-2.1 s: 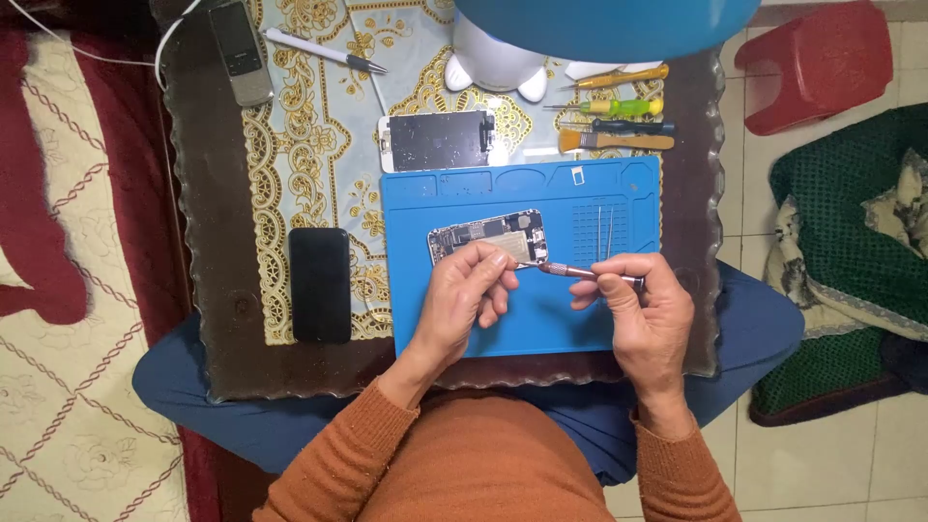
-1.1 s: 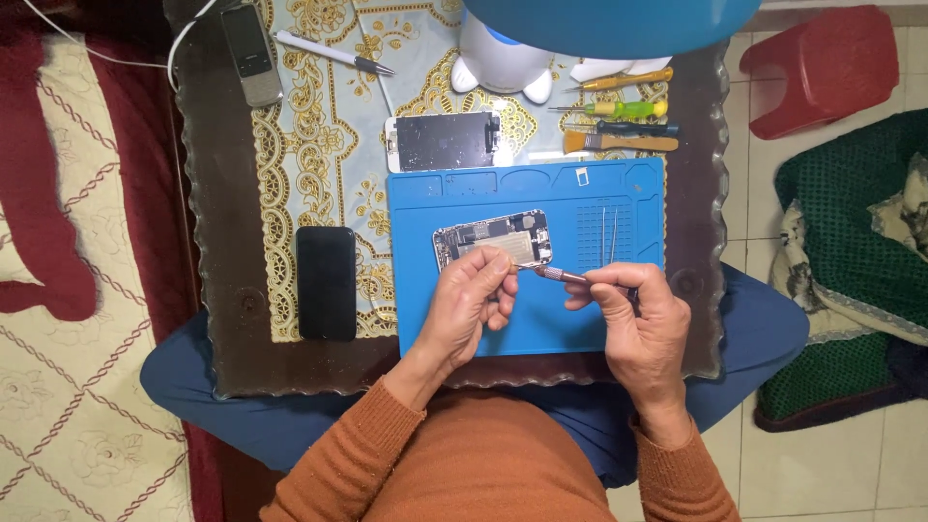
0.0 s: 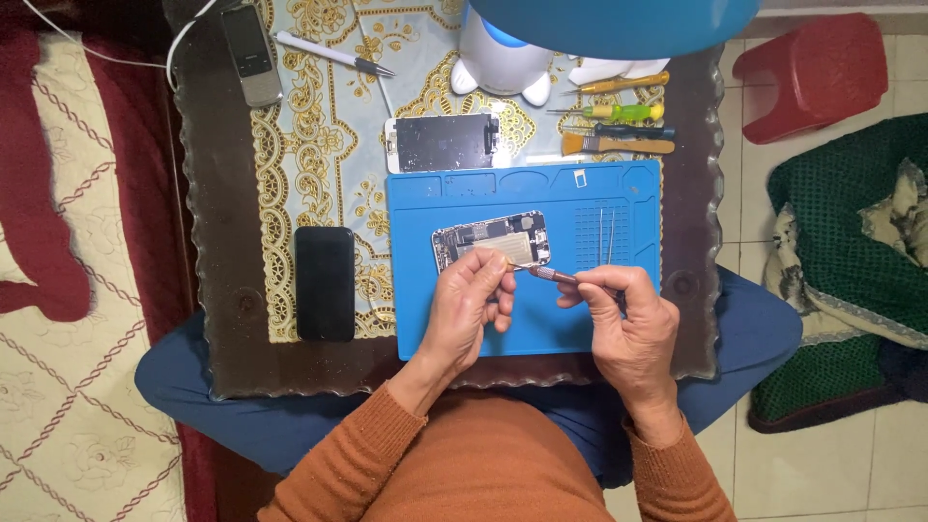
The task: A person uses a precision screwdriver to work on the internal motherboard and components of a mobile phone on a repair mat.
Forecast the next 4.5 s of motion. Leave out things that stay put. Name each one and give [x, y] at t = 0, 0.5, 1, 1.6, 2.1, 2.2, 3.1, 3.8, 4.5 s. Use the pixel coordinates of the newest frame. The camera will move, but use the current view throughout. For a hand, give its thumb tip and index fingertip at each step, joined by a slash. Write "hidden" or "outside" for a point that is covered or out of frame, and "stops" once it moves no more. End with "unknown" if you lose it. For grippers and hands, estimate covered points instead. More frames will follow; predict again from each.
silver precision screwdriver: [567, 280] [568, 274] [557, 256] [552, 252] [550, 251] [550, 252] [540, 239] [531, 230] [527, 230]
left hand: [502, 256]/[511, 269] [493, 253]/[512, 262] [502, 265]/[511, 265] [499, 267]/[511, 266] [499, 267]/[511, 266] [500, 267]/[512, 265] [501, 271]/[512, 269] [523, 296]/[530, 287] [495, 236]/[493, 224]
right hand: [579, 279]/[575, 275] [585, 272]/[581, 273] [565, 262]/[563, 259] [560, 259]/[558, 254] [559, 259]/[556, 255] [558, 259]/[555, 255] [541, 242]/[545, 243] [537, 233]/[545, 243] [532, 232]/[541, 240]

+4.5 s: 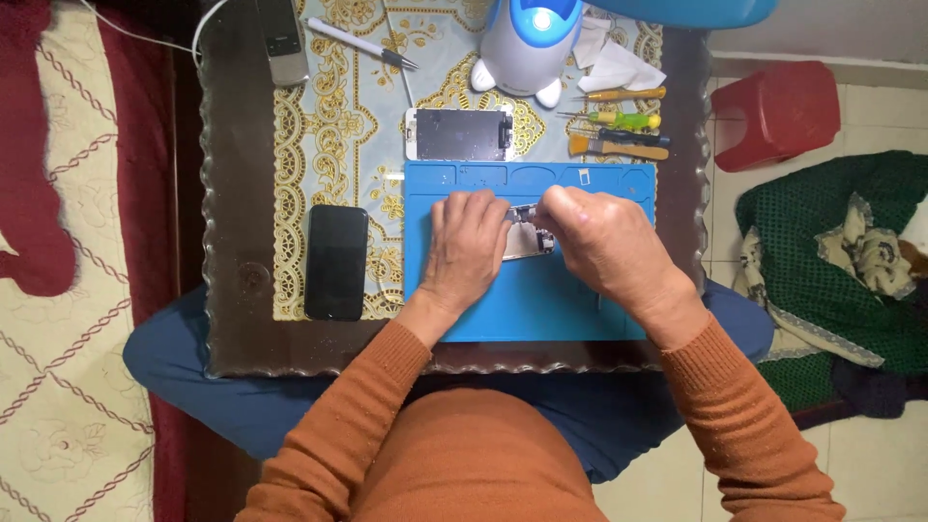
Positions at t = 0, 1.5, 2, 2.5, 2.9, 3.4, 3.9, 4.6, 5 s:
silver precision screwdriver: [542, 213] [544, 212] [542, 213] [545, 212] [548, 209] [550, 208] [548, 209] [549, 213] [606, 267]
left hand: [509, 221]/[508, 210] [508, 224]/[508, 209] [507, 227]/[503, 218] [508, 226]/[503, 219] [508, 226]/[503, 219] [485, 218]/[500, 210] [469, 208]/[487, 195] [465, 208]/[482, 193] [476, 247]/[487, 235]
right hand: [546, 217]/[556, 223] [547, 210]/[556, 217] [550, 210]/[558, 219] [548, 203]/[573, 216] [552, 202]/[583, 214] [558, 203]/[579, 213] [549, 202]/[573, 213] [546, 199]/[578, 214] [605, 272]/[604, 263]

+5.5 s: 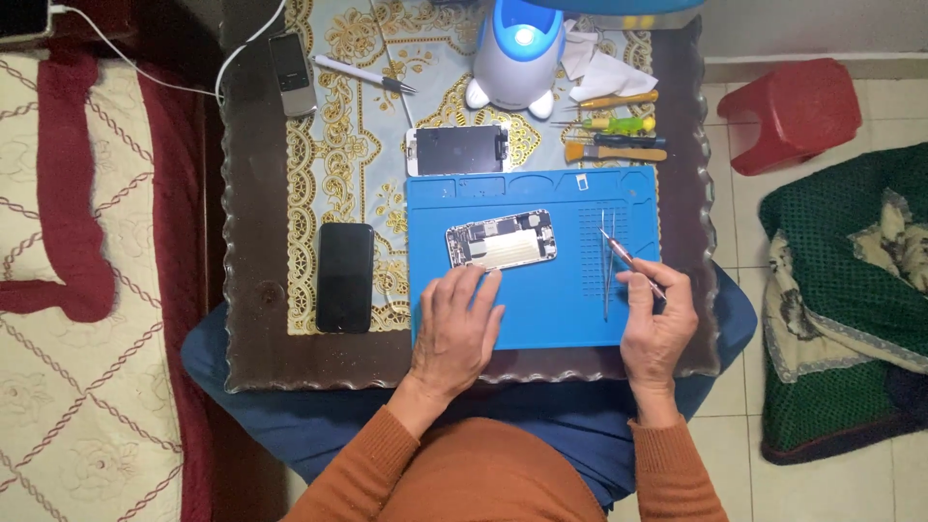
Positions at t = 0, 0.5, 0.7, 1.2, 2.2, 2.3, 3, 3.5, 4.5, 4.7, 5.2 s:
silver precision screwdriver: [628, 260] [627, 258] [623, 255] [626, 248] [556, 207] [558, 208] [554, 260] [551, 264] [563, 278] [571, 278] [577, 273]
left hand: [501, 309]/[499, 274] [498, 302]/[496, 273] [495, 298]/[495, 274] [513, 317]/[509, 313] [514, 312]/[510, 309] [515, 311]/[513, 306] [483, 247]/[497, 247] [483, 249]/[495, 254] [491, 261]/[503, 273] [498, 264]/[510, 276] [490, 266]/[509, 277]
right hand: [640, 270]/[639, 263] [640, 268]/[639, 259] [639, 267]/[637, 260] [641, 264]/[641, 256] [561, 210]/[556, 203] [564, 213]/[559, 205] [570, 259]/[563, 255] [566, 264]/[558, 261] [571, 279]/[562, 278] [579, 278]/[571, 276] [587, 273]/[581, 272]

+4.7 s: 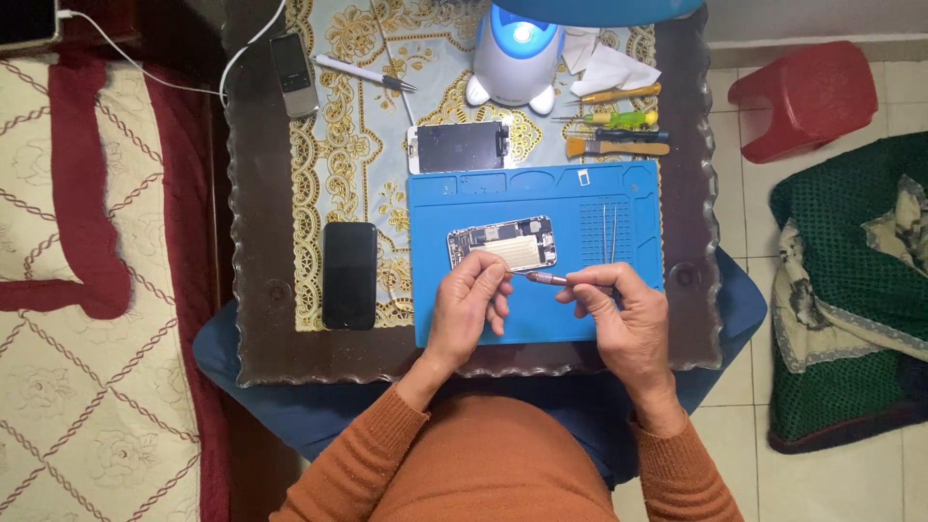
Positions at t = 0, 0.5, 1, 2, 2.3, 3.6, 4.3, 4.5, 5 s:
silver precision screwdriver: [567, 281] [573, 277] [580, 248] [569, 245] [553, 231] [544, 225] stops
left hand: [497, 266]/[509, 277] [489, 268]/[508, 278] [515, 298]/[522, 302] stops
right hand: [576, 281]/[567, 279] [582, 277]/[577, 275] [585, 247]/[581, 247] [572, 245]/[570, 247] [553, 231]/[560, 238] [546, 223]/[565, 225] [546, 226]/[556, 225] [552, 203]/[576, 213] [546, 220]/[551, 207]

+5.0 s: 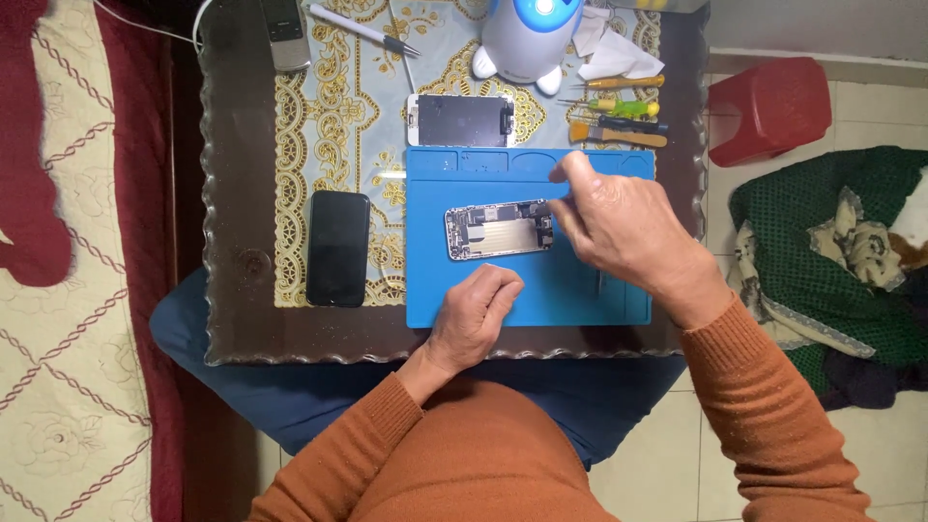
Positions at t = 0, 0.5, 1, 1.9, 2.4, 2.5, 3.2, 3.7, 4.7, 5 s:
silver precision screwdriver: [554, 203] [551, 204] [555, 205] [559, 209] [564, 208] [564, 208] [568, 212] [629, 258] [623, 266] [624, 267]
left hand: [517, 281]/[519, 290] [517, 280]/[520, 289] [517, 282]/[520, 290] [521, 225]/[521, 200] [521, 220]/[526, 204] [523, 221]/[526, 204] [521, 220]/[525, 205] [461, 269]/[471, 255] [470, 293]/[471, 280] [471, 295]/[471, 281]
right hand: [556, 202]/[561, 189] [554, 196]/[569, 195] [563, 192]/[591, 206] [565, 216]/[569, 204] [564, 211]/[575, 213] [565, 204]/[579, 211] [576, 207]/[590, 218] [636, 271]/[628, 260] [627, 279]/[630, 270] [632, 278]/[633, 269]

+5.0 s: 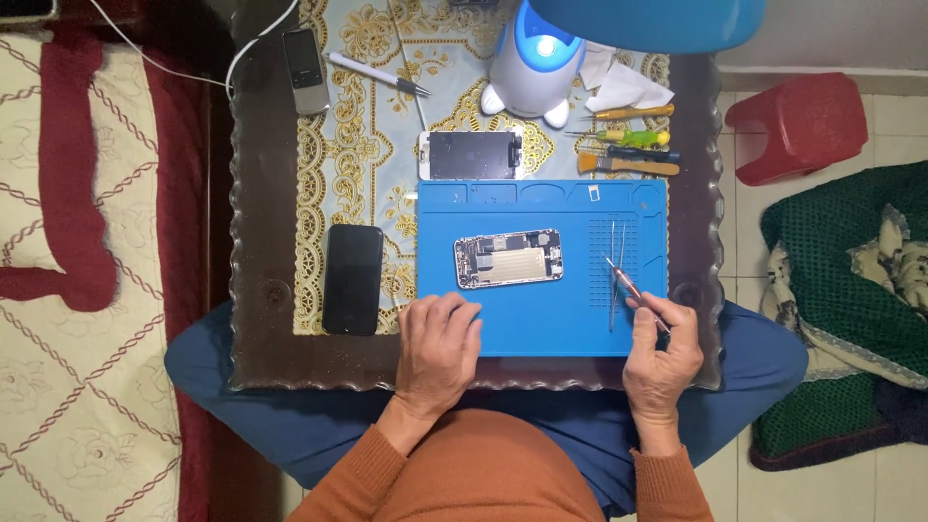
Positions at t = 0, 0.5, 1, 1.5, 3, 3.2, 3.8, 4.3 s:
silver precision screwdriver: [635, 291] [630, 287] [628, 288] [629, 290] [587, 251] [569, 232] [553, 218] [566, 242]
left hand: [478, 320]/[479, 306] [472, 317]/[473, 302] [460, 302]/[453, 277] [465, 305]/[460, 276] [465, 326]/[468, 299] stops
right hand: [644, 303]/[645, 294] [645, 301]/[645, 292] [641, 301]/[641, 295] [641, 300]/[642, 294] [598, 259]/[599, 253] [576, 238]/[576, 230] [559, 225]/[558, 218] [574, 250]/[571, 246]

